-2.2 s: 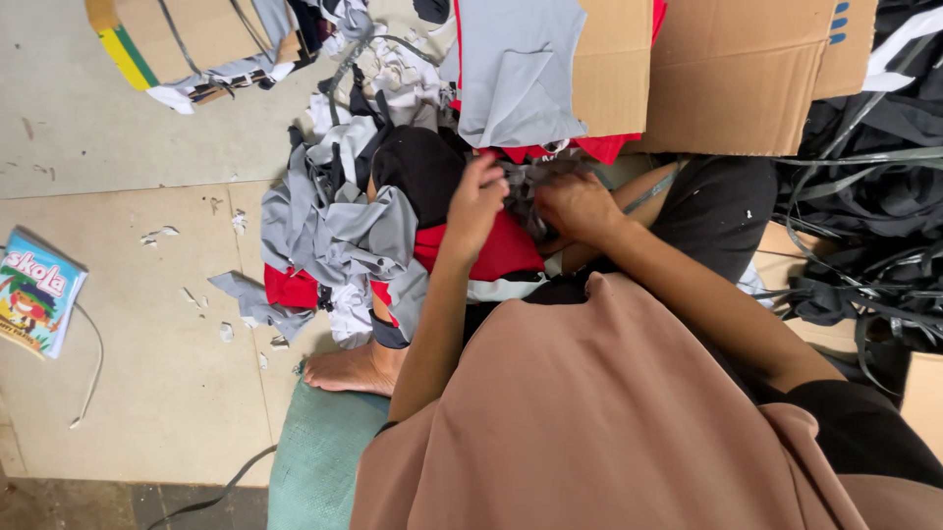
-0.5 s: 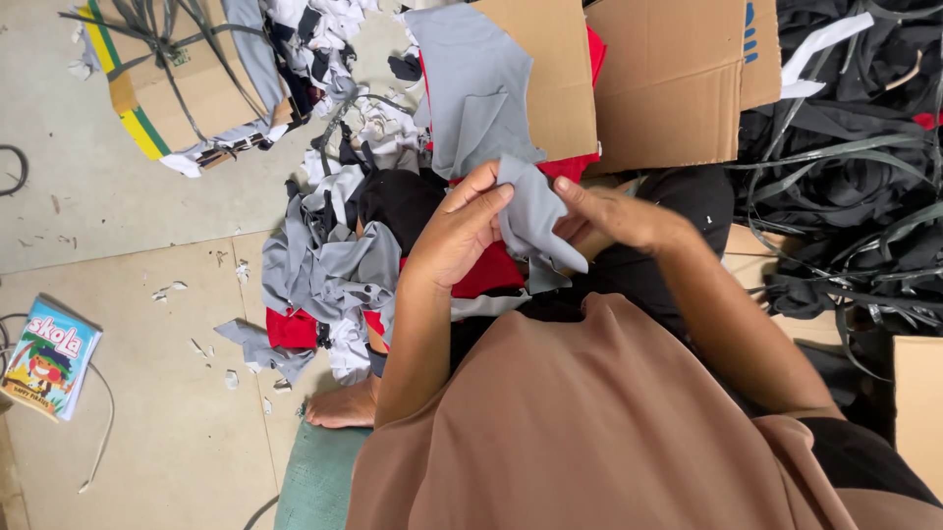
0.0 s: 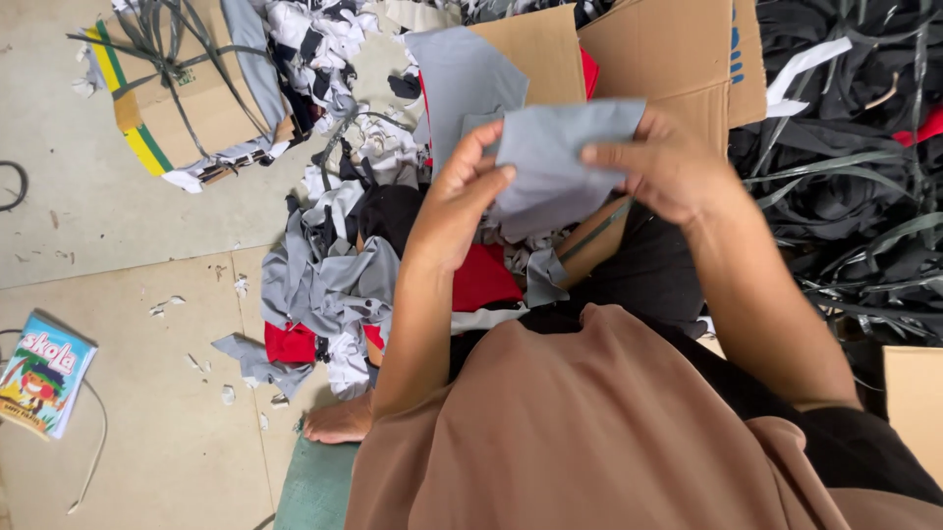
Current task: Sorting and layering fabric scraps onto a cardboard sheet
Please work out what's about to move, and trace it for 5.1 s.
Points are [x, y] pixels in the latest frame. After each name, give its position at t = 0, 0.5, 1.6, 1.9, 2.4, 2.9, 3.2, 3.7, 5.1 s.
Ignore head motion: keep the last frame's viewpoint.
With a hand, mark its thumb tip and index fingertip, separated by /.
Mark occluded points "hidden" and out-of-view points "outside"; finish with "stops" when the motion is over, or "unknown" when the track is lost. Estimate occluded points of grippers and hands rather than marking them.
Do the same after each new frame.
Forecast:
grey fabric piece: [563, 159] outside [549, 15] [546, 96] [531, 116] [533, 115] [536, 111] [532, 86] [539, 106]
left hand: [509, 170]/[512, 126] [513, 49]/[515, 0] [496, 86]/[504, 58] [511, 175]/[519, 153] [517, 189]/[524, 170] [507, 180]/[522, 168] [508, 180]/[522, 169] [496, 172]/[507, 154] [403, 179]/[403, 159]
right hand: [584, 151]/[579, 122] outside [564, 73]/[568, 37] [566, 132]/[577, 106] [534, 48]/[532, 33] [520, 44]/[509, 42] [542, 27]/[528, 28] [564, 36]/[573, 33] [507, 193]/[504, 153]

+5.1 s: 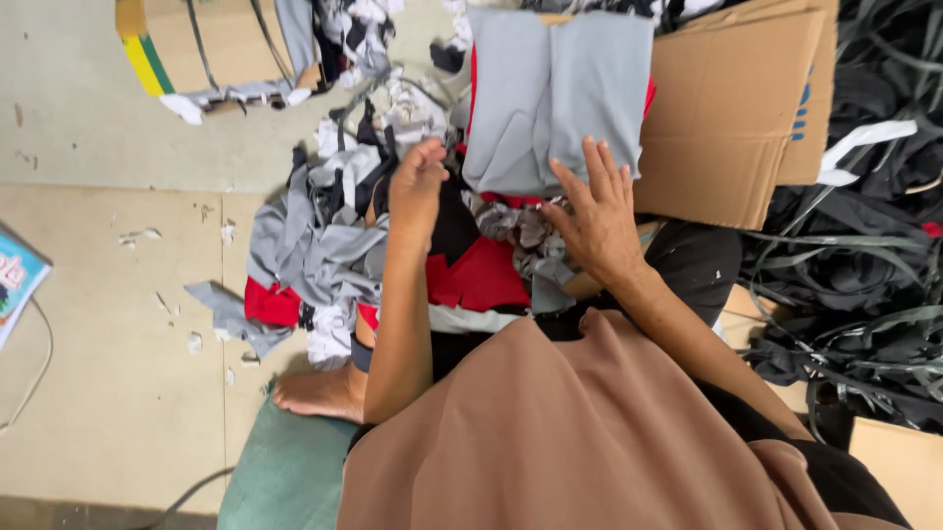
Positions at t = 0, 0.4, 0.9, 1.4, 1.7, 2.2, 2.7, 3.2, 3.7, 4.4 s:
handful of white and grey fabric scraps: [516, 225] [516, 225] [511, 231] [527, 263] [759, 120] [530, 97] [544, 106] [538, 117] [557, 102] [547, 142]
left hand: [435, 168]/[438, 146] [427, 197]/[428, 173] [400, 200]/[401, 175] [394, 198]/[398, 175] [391, 203]/[397, 180] [387, 203]/[395, 179] [384, 202]/[394, 177] [434, 186]/[442, 159] [524, 136]/[526, 98] [504, 127]/[505, 82]
right hand: [545, 209]/[553, 167] [533, 276]/[548, 269] [533, 256]/[520, 226] [587, 256]/[569, 220] [760, 94]/[766, 90] [569, 113]/[554, 53] [570, 117]/[563, 89] [592, 66]/[584, 52] [614, 114]/[598, 80] [536, 251]/[529, 254]

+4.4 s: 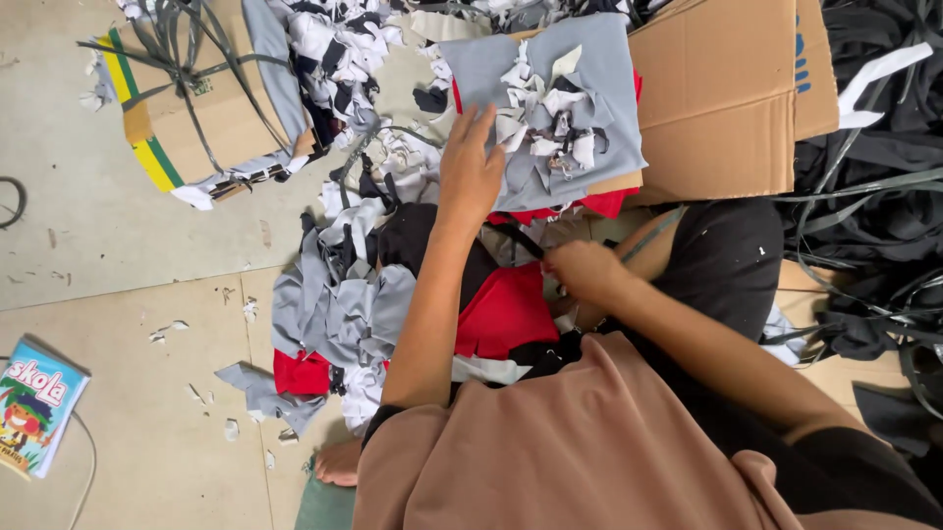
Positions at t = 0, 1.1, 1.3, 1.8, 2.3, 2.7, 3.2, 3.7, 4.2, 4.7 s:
small white fabric scrap: hidden [543, 89] [538, 108] [556, 109] [573, 111] [561, 118] [574, 128] stops
squarish white fabric scrap: hidden hidden hidden hidden hidden hidden hidden hidden [563, 286] [526, 95]
left hand: [500, 151]/[493, 108] [534, 114]/[533, 75] [531, 118]/[537, 83] [551, 121]/[552, 87] [566, 119]/[557, 144] [520, 131]/[535, 133] [521, 143]/[519, 112] [482, 170]/[476, 137] [504, 165]/[510, 135] [494, 106]/[499, 87]
right hand: [559, 269]/[552, 273] [550, 109]/[541, 81] [554, 101]/[555, 98] [572, 111]/[578, 91] [584, 82]/[596, 71] [580, 90]/[574, 77] [569, 241]/[553, 243] [552, 251]/[534, 236] [593, 282]/[586, 279] [561, 98]/[552, 70]

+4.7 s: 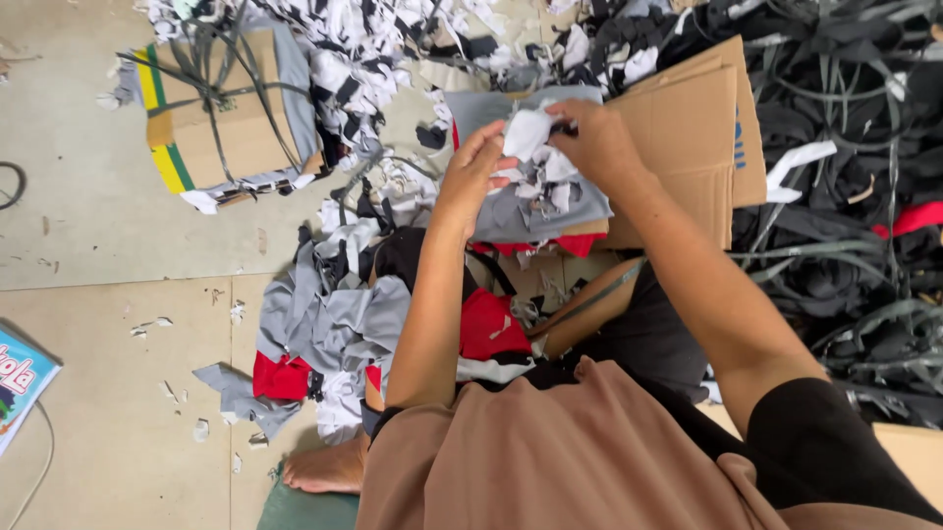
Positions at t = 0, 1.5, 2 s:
left hand: [498, 141]/[504, 125] [390, 135]/[353, 103] [406, 159]/[386, 146]
right hand: [555, 140]/[549, 116] [385, 103]/[368, 87] [376, 113]/[373, 110]

